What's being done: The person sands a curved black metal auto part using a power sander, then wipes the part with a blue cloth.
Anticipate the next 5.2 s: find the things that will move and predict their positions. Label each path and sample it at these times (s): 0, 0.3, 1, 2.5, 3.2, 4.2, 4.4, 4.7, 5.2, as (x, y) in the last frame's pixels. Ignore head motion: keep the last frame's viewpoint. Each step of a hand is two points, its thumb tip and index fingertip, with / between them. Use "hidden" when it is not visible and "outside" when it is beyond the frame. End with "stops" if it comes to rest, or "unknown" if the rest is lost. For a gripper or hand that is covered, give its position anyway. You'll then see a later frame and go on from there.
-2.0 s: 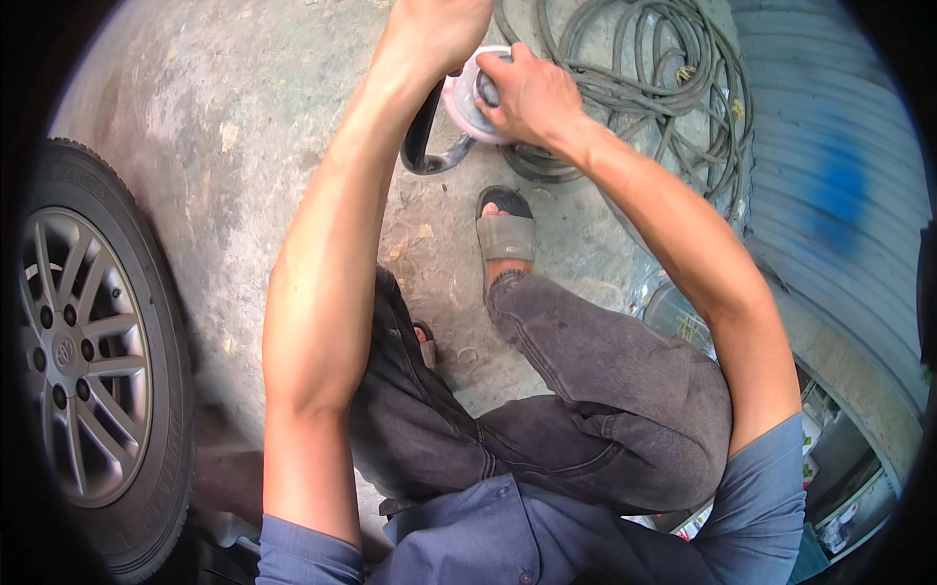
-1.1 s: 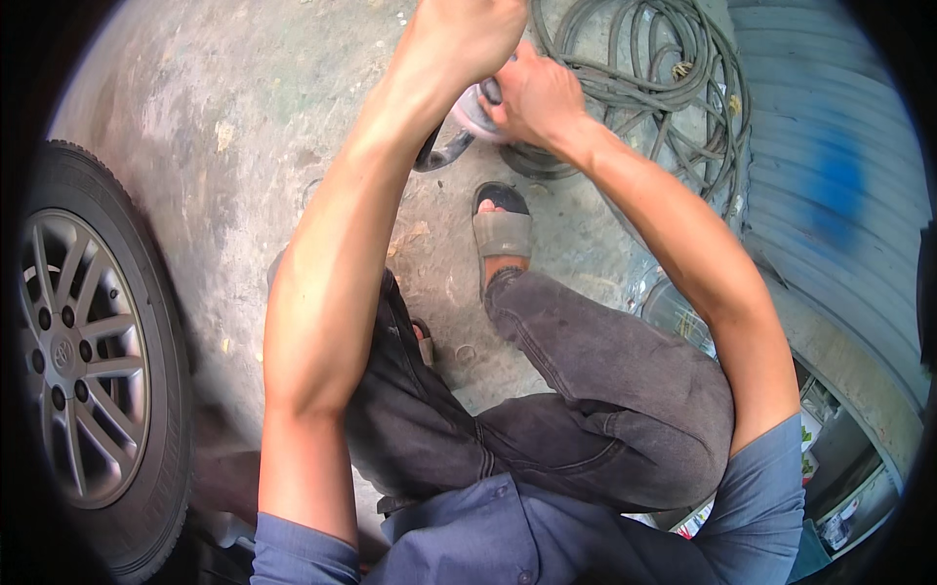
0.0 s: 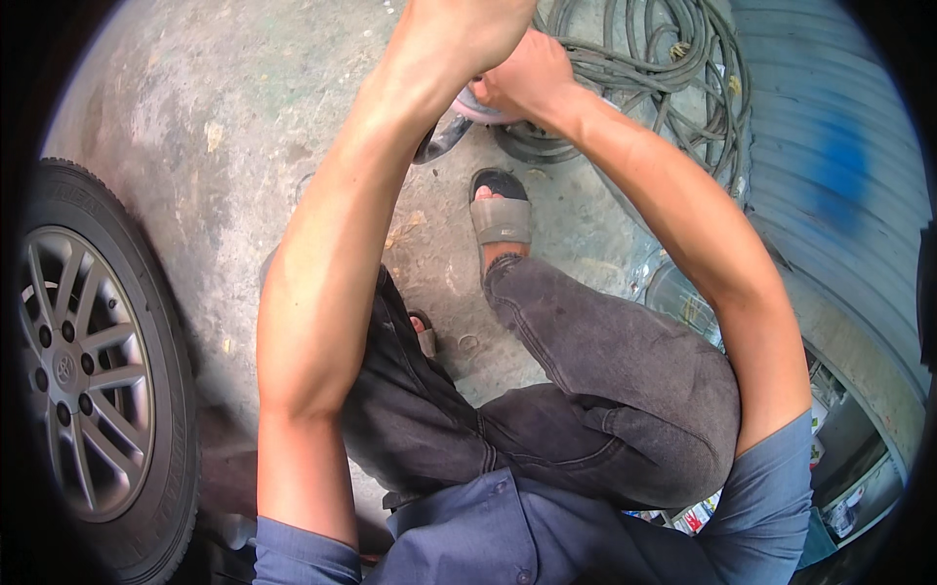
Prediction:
power sander with round pink pad: (473, 101) (509, 82) (496, 80) (459, 118) (465, 145) (481, 111) (477, 83) (493, 54) (479, 61)
curved black metal auto part: (439, 142) (455, 130) (429, 139) (400, 148) (377, 149) (373, 110) (356, 82) (361, 81) (351, 75)
left hand: outside outside outside outside outside outside/(235, 24) (138, 39)/(171, 56) (127, 69)/(159, 74) unknown
right hand: (485, 77)/(477, 51) (487, 34)/(506, 13) (503, 56)/(491, 45) (481, 103)/(474, 87) (475, 146)/(471, 108) (487, 112)/(499, 65) (483, 93)/(503, 41) (493, 56)/(518, 12) (490, 69)/(510, 18)

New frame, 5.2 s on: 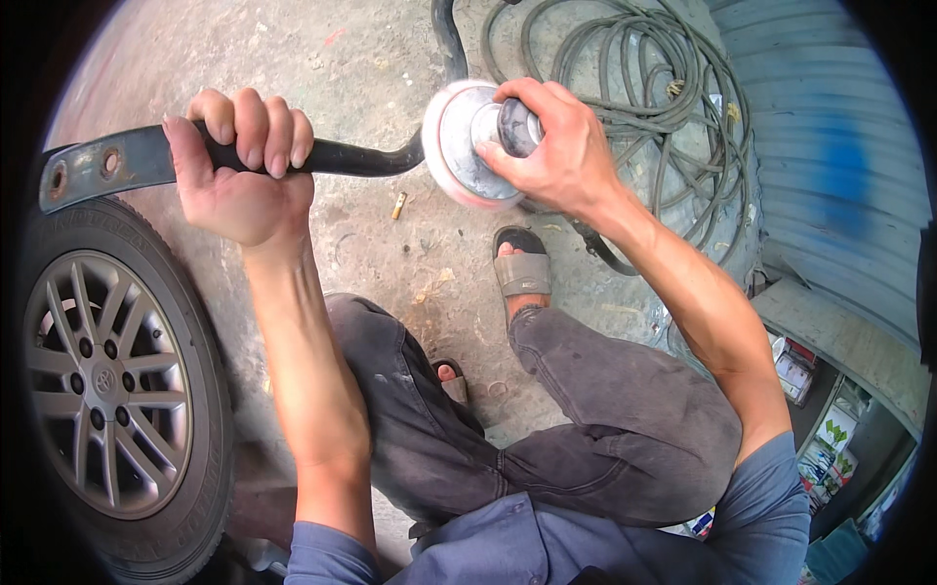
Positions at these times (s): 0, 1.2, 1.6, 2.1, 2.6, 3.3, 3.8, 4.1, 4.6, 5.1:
power sander with round pink pad: (483, 137) (503, 103) (541, 90) (522, 154) (480, 117) (494, 107) (517, 102) (519, 101) (542, 84) (584, 31)
curved black metal auto part: (381, 162) (406, 167) (414, 192) (406, 194) (390, 153) (389, 170) (326, 81) (354, 99) (426, 116) (444, 70)
left hand: (161, 126)/(220, 144) (228, 138)/(250, 145) (263, 140)/(277, 148) (269, 149)/(283, 154) (285, 191)/(301, 184) (295, 180)/(293, 186) (333, 167)/(331, 170) (356, 180)/(342, 185) (391, 159)/(375, 173) (367, 136)/(355, 148)
right hand: (493, 144)/(505, 95) (504, 97)/(518, 55) (544, 85)/(560, 51) (516, 150)/(529, 117) (481, 116)/(495, 78) (500, 103)/(527, 68) (521, 100)/(551, 71) (523, 100)/(552, 71) (546, 74)/(567, 52) (600, 19)/(631, 2)

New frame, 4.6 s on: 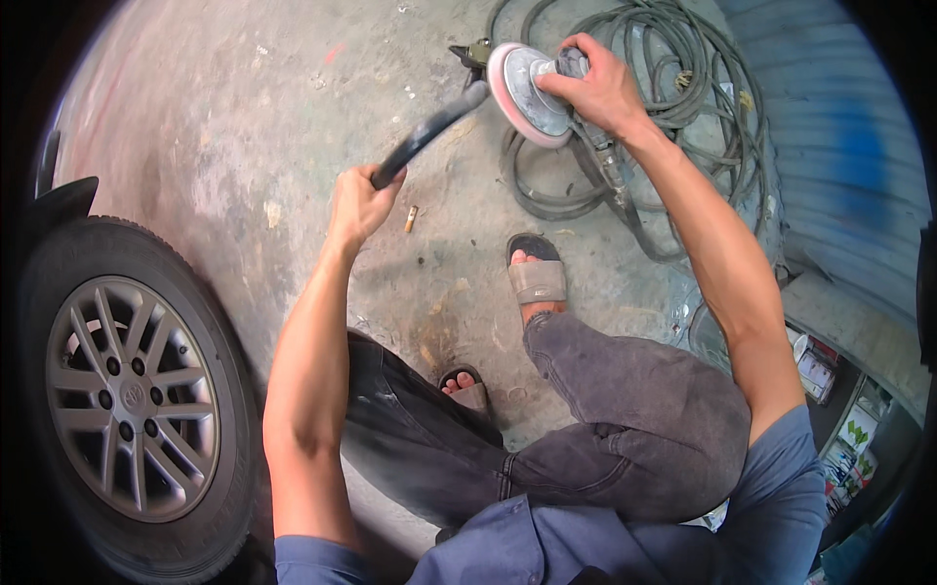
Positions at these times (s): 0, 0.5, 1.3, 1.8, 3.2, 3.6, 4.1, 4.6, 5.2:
power sander with round pink pad: (539, 91) (565, 37) (568, 17) (577, 6) outside outside outside (605, 31) outside
curved black metal auto part: (429, 130) (438, 86) (439, 104) (459, 106) (415, 85) (410, 88) (410, 87) (392, 81) (449, 115)
left hand: (398, 176)/(383, 190) (369, 158)/(358, 171) (371, 156)/(355, 176) (378, 149)/(357, 182) (474, 182)/(438, 216) (473, 185)/(439, 225) (453, 184)/(426, 230) (444, 174)/(424, 216) (526, 200)/(491, 239)
right hand: (541, 81)/(562, 55) (579, 22)/outside (586, 9)/outside outside outside outside outside (620, 36)/outside outside

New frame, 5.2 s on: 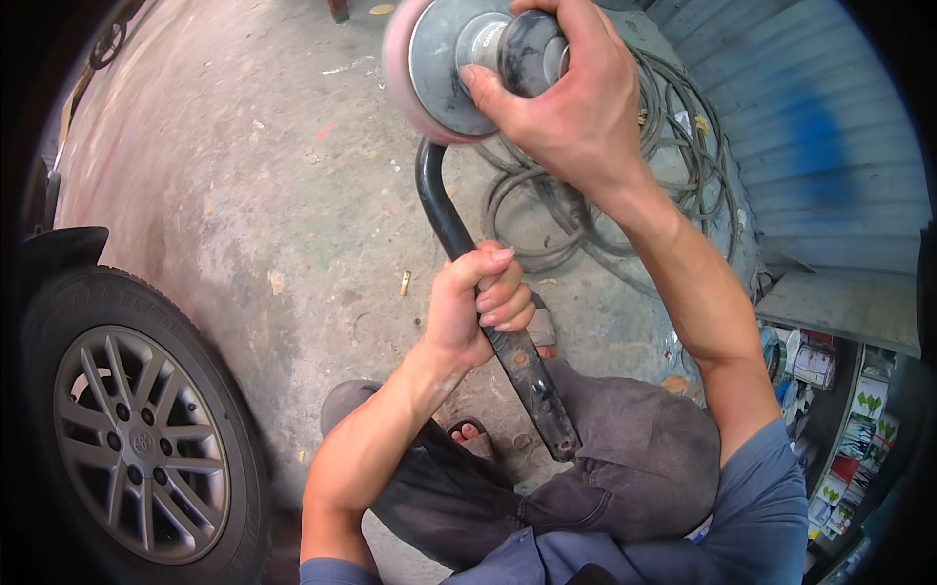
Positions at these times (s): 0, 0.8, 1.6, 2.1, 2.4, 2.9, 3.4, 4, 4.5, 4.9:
power sander with round pink pad: (476, 61) (523, 127) (502, 134) (517, 110) (604, 35) (543, 60) (542, 73) (529, 80) (616, 106) (548, 210)
curved black metal auto part: (432, 183) (441, 154) (415, 151) (403, 147) (385, 142) (414, 147) (413, 152) (402, 146) (337, 150) (333, 161)
left hand: (501, 248)/(475, 284) (519, 234)/(501, 253) (511, 230)/(480, 252) (494, 233)/(458, 255) (471, 238)/(435, 261) (499, 253)/(460, 272) (496, 251)/(458, 269) (487, 245)/(454, 261) (406, 217)/(382, 235) (402, 217)/(378, 239)
right hand: (492, 51)/(537, 0) (539, 85)/(520, 69) (518, 98)/(508, 85) (535, 69)/(527, 60) (613, 23)/outside (558, 79)/(569, 30) (549, 102)/(551, 55) (541, 106)/(536, 57) (618, 107)/(638, 76) (556, 215)/(556, 178)

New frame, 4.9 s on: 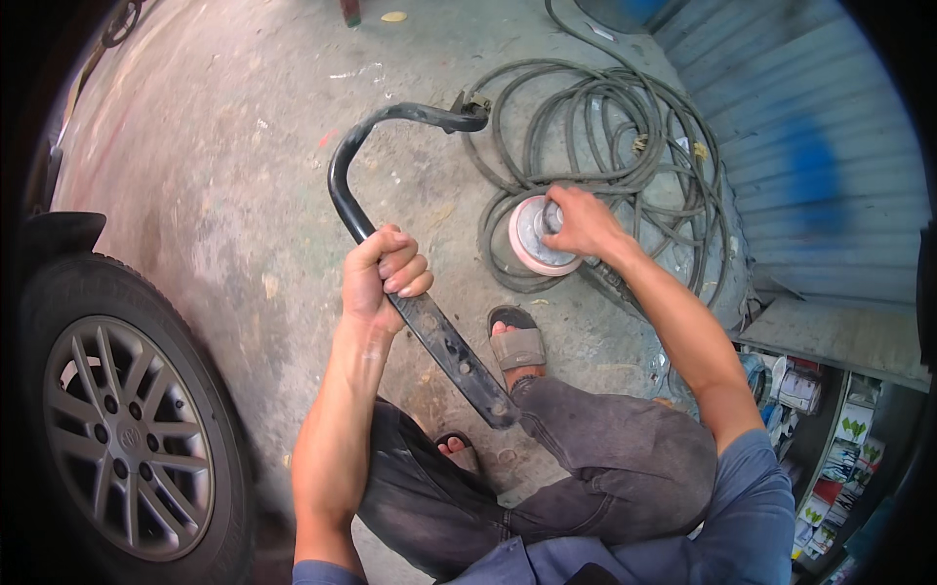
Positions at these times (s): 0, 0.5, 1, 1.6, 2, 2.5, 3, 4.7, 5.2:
power sander with round pink pad: (545, 231) (553, 245) (553, 247) (553, 255) (535, 283) (533, 334) (538, 345) (702, 540) hidden
curved black metal auto part: (338, 173) (428, 207) (448, 251) (448, 251) (448, 251) (448, 251) (448, 251) (307, 406) outside
coiled gray air hose: (608, 168) (608, 168) (608, 168) (608, 168) (610, 184) (605, 192) (599, 187) stops
left hand: (403, 234)/(379, 254) (395, 258)/(385, 262) (402, 269)/(387, 251) (407, 263)/(400, 248) (506, 305)/(524, 250) (536, 331)/(544, 308) (559, 337)/(545, 322) (304, 402)/(297, 429) (668, 536)/outside
right hand: (552, 236)/(554, 199) (561, 260)/(559, 224) (563, 273)/(570, 227) (581, 310)/(609, 284) (579, 321)/(586, 307) (578, 362)/(582, 340) (614, 372)/(622, 360) (705, 573)/(716, 553) unknown

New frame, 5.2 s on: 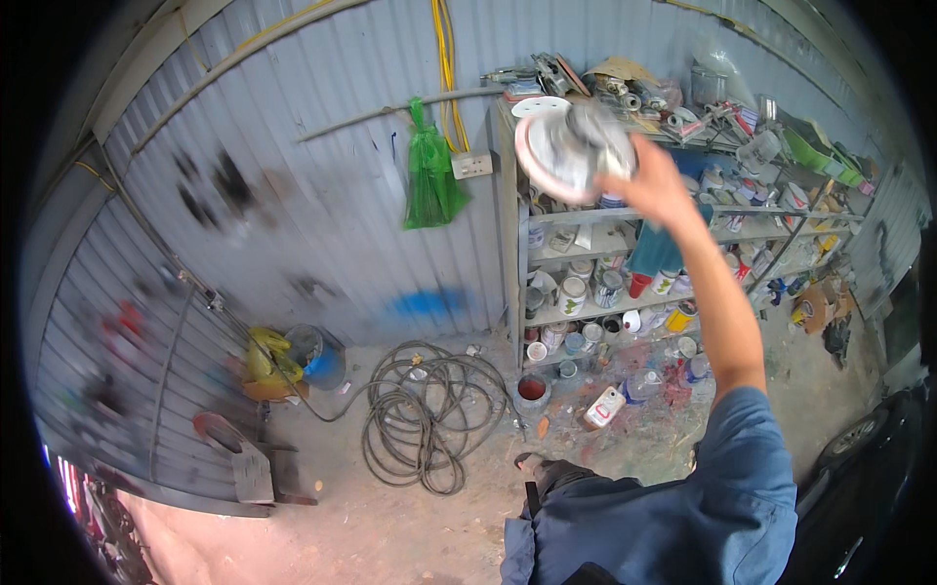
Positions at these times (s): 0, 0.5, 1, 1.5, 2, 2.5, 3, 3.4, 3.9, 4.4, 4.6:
power sander with round pink pad: (574, 149) (549, 107) stops
curved black metal auto part: (498, 579) (434, 544) (404, 513) (405, 465) (408, 473) (403, 471) (481, 494) (520, 511) (460, 526) (513, 489) (522, 494)
blue cloth: (659, 246) (659, 246) (659, 246) (665, 238) (673, 230) (559, 334) (433, 429) (412, 454) (435, 465) (407, 456) (424, 444)
left hand: (458, 519)/(461, 528) (467, 522)/(469, 530) (435, 549)/(437, 557) (435, 511)/(437, 521) (442, 525)/(446, 534) (443, 532)/(448, 541) (444, 561)/(438, 560) (448, 579)/(445, 584) (414, 584)/outside (473, 557)/(470, 560) (462, 567)/(459, 570)
right hand: (598, 182)/(611, 150) (565, 109)/(577, 87) (661, 230)/(686, 228) (673, 222)/(682, 225) (680, 229)/(683, 228) (602, 299)/(579, 295) (421, 415)/(410, 406) (397, 411)/(385, 431) (426, 470)/(406, 452) (387, 402)/(378, 429) (389, 423)/(389, 436)

